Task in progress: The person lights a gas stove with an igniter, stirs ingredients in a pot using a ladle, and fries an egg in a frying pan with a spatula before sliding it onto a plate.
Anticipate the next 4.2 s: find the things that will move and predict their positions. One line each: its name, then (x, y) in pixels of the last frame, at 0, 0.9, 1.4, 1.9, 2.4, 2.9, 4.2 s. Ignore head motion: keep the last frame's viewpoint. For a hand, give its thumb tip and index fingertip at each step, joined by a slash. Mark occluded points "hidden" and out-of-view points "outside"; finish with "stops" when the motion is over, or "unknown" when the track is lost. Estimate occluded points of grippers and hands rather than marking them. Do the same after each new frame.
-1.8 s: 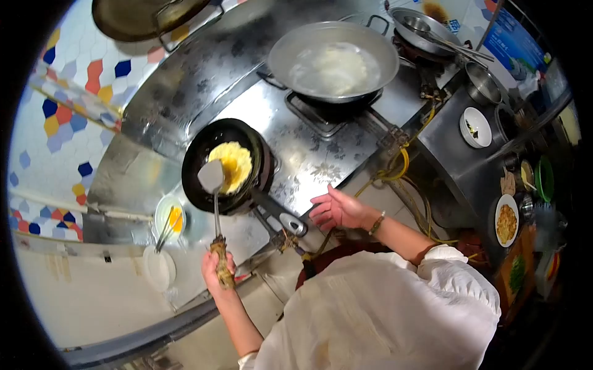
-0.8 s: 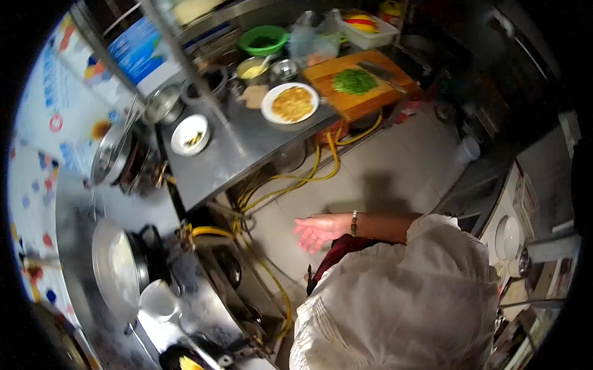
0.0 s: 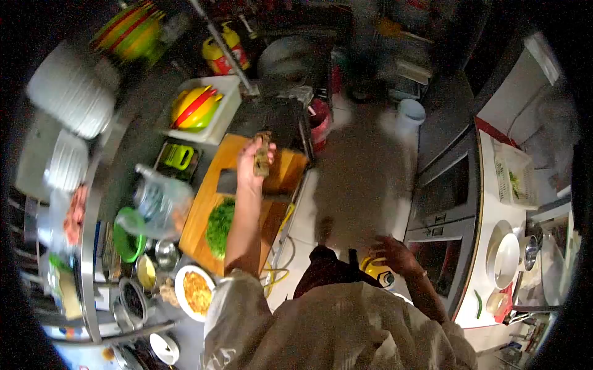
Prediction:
metal spatula with wrapped handle: (267, 125) (328, 116) (320, 126) (327, 124) (323, 106) (289, 165) (294, 112)
left hand: (258, 138)/(262, 138) (334, 128)/(329, 122) (328, 137)/(325, 137) (331, 137)/(329, 136) (335, 136)/(337, 133) (316, 210)/(314, 196) (314, 134)/(308, 133)
right hand: (388, 236)/(374, 239) (406, 158)/(400, 165) (409, 154)/(405, 163) (402, 148)/(398, 157) (354, 145)/(352, 156) (314, 125)/(307, 121) (288, 68)/(284, 66)

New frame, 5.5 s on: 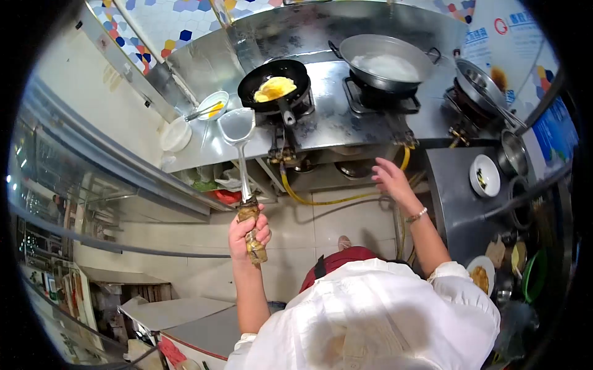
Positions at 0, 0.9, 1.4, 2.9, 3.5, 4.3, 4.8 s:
metal spatula with wrapped handle: (244, 176) (222, 83) (219, 72) (224, 69) (231, 74) (239, 79) (247, 79)
black frying pan: (274, 86) (273, 76) (272, 66) (272, 82) (270, 70) (275, 86) (275, 87)
yellow fried egg: (274, 89) (249, 56) (252, 50) (262, 65) (265, 71) (276, 86) (280, 88)
left hand: (250, 220)/(259, 206) (220, 106)/(222, 102) (215, 95)/(217, 90) (217, 92)/(220, 85) (226, 93)/(226, 88) (233, 102)/(231, 95) (241, 98)/(242, 97)
right hand: (380, 168)/(376, 160) (276, 91)/(275, 95) (267, 77)/(268, 82) (286, 87)/(284, 93) (271, 90)/(273, 93) (272, 103)/(271, 111) (396, 145)/(391, 150)

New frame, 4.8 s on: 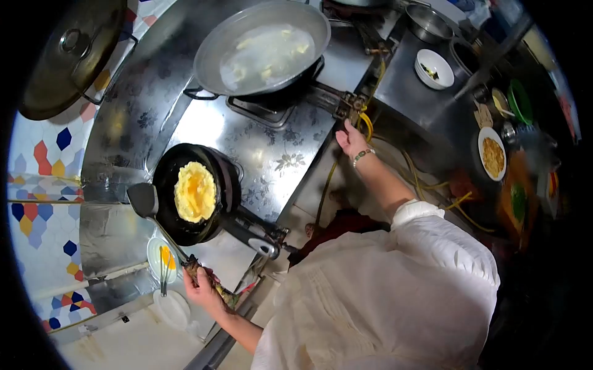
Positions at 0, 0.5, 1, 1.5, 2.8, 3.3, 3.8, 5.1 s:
metal spatula with wrapped handle: (172, 242) (183, 236) (185, 231) (182, 232) (180, 232) (176, 229) (163, 223) (174, 241)
long steel ladle: outside outside outside outside outside outside outside (306, 10)
left hand: (199, 268)/(194, 264) (214, 258)/(210, 256) (216, 255)/(214, 254) (213, 255)/(212, 254) (211, 256)/(206, 253) (196, 255)/(201, 253) (180, 246)/(187, 246) (197, 264)/(201, 262)
right hand: (346, 120)/(343, 127) (347, 118)/(345, 119) (347, 117)/(343, 119) (349, 120)/(346, 122) (352, 124)/(345, 130) (435, 12)/(427, 12) outside (365, 14)/(342, 3)

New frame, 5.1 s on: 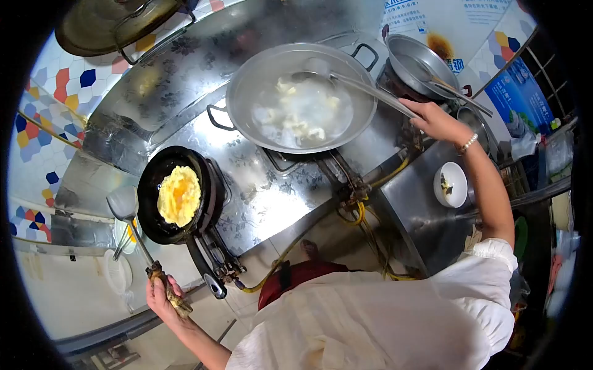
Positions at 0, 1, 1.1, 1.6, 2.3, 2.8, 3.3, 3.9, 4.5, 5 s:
metal spatula with wrapped handle: (144, 248) (146, 241) (146, 242) (149, 245) (142, 256) (148, 258) (136, 259) (112, 256) (118, 254) (142, 246)
black frying pan: (175, 195) (175, 195) (175, 195) (175, 195) (175, 195) (175, 195) (173, 197) (151, 180) (169, 200) (173, 191)
yellow fried egg: (179, 196) (179, 196) (179, 196) (179, 196) (179, 196) (179, 196) (177, 198) (154, 177) (169, 197) (174, 195)
long steel ladle: (361, 87) (327, 124) (334, 118) (361, 101) (437, 81) (435, 97) stops
left hand: (155, 277)/(159, 275) (157, 270)/(161, 267) (156, 272)/(160, 269) (159, 273)/(164, 270) (158, 284)/(159, 277) (158, 285)/(161, 280) (143, 296)/(142, 288) (122, 299)/(119, 286) (136, 301)/(124, 281) (155, 282)/(145, 269)
right hand: (415, 121)/(401, 97) (379, 173)/(367, 151) (378, 168)/(369, 143) (405, 161)/(397, 135) (451, 112)/(452, 96) (383, 143)/(372, 142) (189, 263)/(189, 268) (169, 261)/(170, 264) (196, 264)/(202, 269) (200, 256)/(202, 256)

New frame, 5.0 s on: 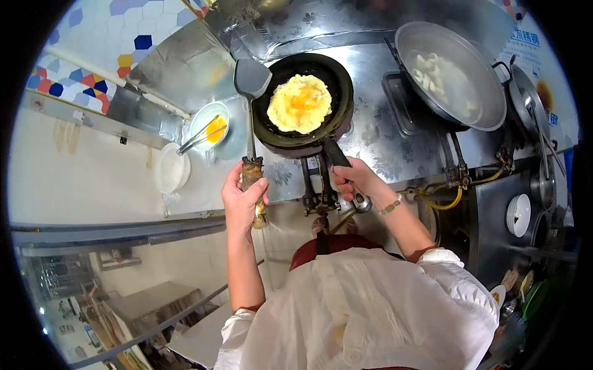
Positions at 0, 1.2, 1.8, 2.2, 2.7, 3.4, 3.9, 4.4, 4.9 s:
metal spatula with wrapped handle: (251, 137) (281, 130) (281, 130) (281, 130) (281, 130) (281, 130) (281, 130) (281, 124) (254, 114)
black frying pan: (300, 100) (293, 108) (289, 111) (292, 110) (289, 107) (284, 110) (282, 111) (293, 107) (308, 105)
left hand: (265, 180)/(250, 162) (240, 164)/(237, 159) (302, 208)/(308, 212) (303, 210)/(308, 213) (305, 210)/(309, 212) (306, 211)/(310, 209) (303, 210)/(307, 209) (279, 162)/(270, 146) (249, 156)/(239, 149)
right hand: (334, 169)/(334, 171) (330, 171)/(319, 174) (327, 168)/(315, 179) (325, 168)/(318, 178) (332, 167)/(320, 178) (335, 168)/(320, 179) (336, 169)/(320, 180) (332, 171)/(328, 180) (328, 174)/(323, 175)

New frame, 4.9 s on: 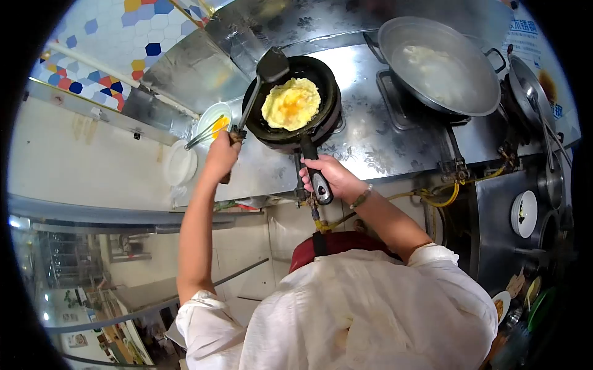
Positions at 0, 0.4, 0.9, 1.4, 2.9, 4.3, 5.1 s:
metal spatula with wrapped handle: (247, 111) (235, 105) (235, 116) (259, 134) (257, 118) (243, 121) (227, 123)
black frying pan: (291, 100) (294, 97) (300, 91) (295, 92) (295, 102) (248, 101) (233, 109)
yellow fried egg: (291, 104) (291, 104) (291, 104) (293, 99) (298, 111) (249, 109) (241, 118)
left hand: (239, 146)/(230, 140) (210, 118)/(209, 101) (218, 113)/(212, 108) (245, 153)/(241, 154) (245, 162)/(239, 152) (209, 151)/(218, 147) (197, 161)/(203, 155)
right hand: (305, 161)/(303, 162) (304, 164)/(304, 165) (306, 165)/(308, 166) (306, 166)/(305, 166) (342, 165)/(331, 169) (281, 163)/(285, 171) (245, 160)/(248, 177)

